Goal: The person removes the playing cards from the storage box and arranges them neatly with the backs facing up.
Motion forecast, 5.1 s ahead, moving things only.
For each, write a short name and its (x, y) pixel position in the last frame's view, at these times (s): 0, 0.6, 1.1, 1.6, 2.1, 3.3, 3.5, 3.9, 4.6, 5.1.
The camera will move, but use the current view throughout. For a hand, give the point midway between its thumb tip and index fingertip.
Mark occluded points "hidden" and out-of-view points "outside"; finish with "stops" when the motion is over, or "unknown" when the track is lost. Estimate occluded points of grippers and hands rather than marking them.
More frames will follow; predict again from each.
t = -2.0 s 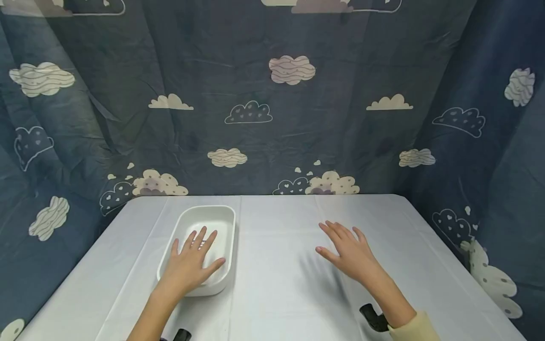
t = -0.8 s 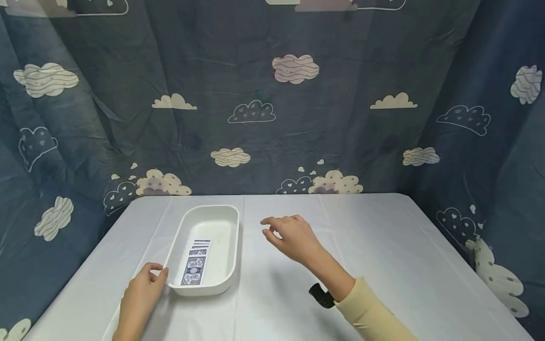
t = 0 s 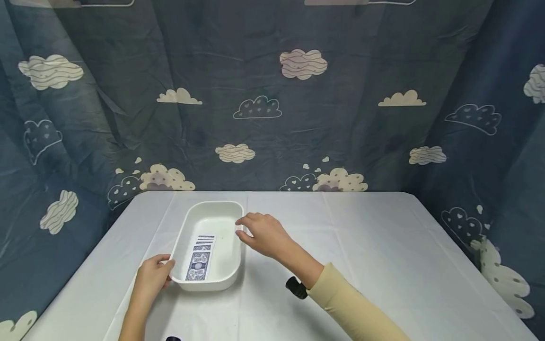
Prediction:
blue-backed playing card: (198, 266) (198, 266) (198, 266) (195, 266) (196, 265) (197, 263) (197, 262) (198, 262) (201, 261) (206, 253)
right hand: (245, 227) (212, 251) (206, 264) (207, 264) (206, 261) (203, 258) (203, 258) (205, 258) (205, 256) (211, 251)

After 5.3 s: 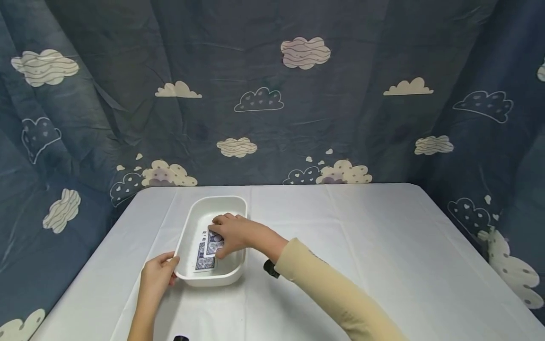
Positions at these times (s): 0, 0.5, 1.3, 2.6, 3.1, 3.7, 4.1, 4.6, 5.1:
blue-backed playing card: (215, 242) (264, 228) (278, 257) hidden (275, 252) stops
blue-backed playing card: (205, 257) (205, 257) (205, 257) (205, 257) (205, 257) (204, 255) (206, 255) (211, 253) (220, 238)
right hand: (221, 240) (267, 227) (282, 255) (224, 245) (213, 253) (213, 253) (215, 254) (219, 251) (227, 237)

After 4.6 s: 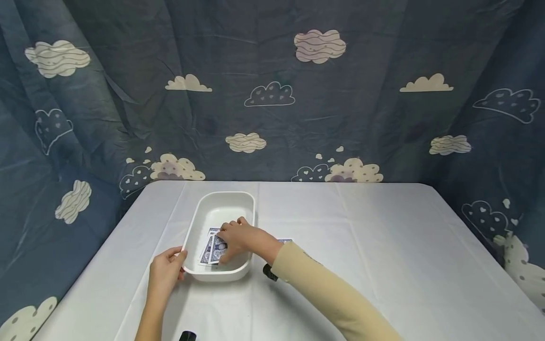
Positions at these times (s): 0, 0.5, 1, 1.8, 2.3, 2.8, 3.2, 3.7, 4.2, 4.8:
blue-backed playing card: (219, 249) (228, 235) (274, 233) (309, 251) stops
right hand: (227, 247) (235, 234) (278, 232) (314, 249) (314, 251) (313, 251) (295, 235) (248, 233) (220, 244) (222, 248)

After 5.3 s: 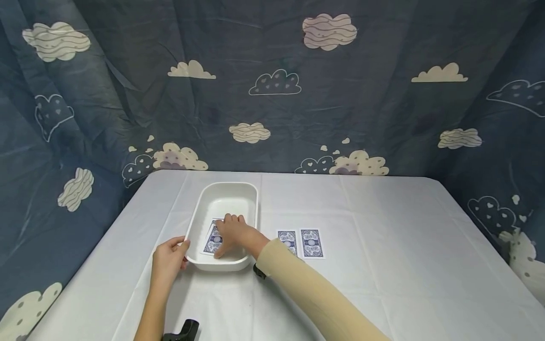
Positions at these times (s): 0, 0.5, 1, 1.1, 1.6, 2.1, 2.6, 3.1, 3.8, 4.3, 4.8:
blue-backed playing card: (214, 241) (215, 241) (216, 240) (216, 239) (217, 238) (218, 239) (224, 233) (268, 213) (335, 235) (340, 242) (340, 243)
right hand: (224, 238) (224, 237) (223, 235) (223, 234) (224, 234) (225, 234) (232, 229) (275, 214) (342, 235) (346, 243) (346, 244)

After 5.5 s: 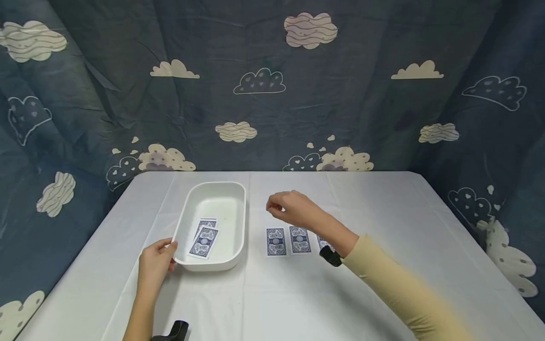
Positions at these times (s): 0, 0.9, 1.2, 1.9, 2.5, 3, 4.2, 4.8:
blue-backed playing card: (204, 242) (204, 242) (200, 241) (201, 239) (204, 236) (213, 227) (347, 232) (354, 235)
right hand: (277, 211) (210, 233) (209, 242) (212, 237) (214, 238) (223, 227) (352, 232) (357, 237)

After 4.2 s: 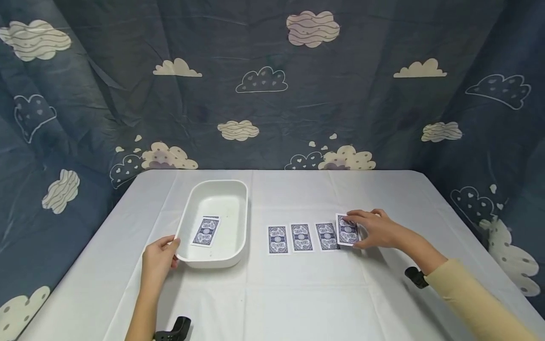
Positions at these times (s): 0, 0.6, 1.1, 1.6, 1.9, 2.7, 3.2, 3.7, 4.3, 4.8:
blue-backed playing card: (206, 232) (206, 232) (206, 232) (206, 232) (206, 232) (203, 230) (203, 231) (205, 231) (204, 228) (218, 218)
right hand: (354, 231) (359, 236) (357, 236) (329, 221) (282, 215) (213, 230) (215, 231) (217, 232) (214, 227) (228, 217)

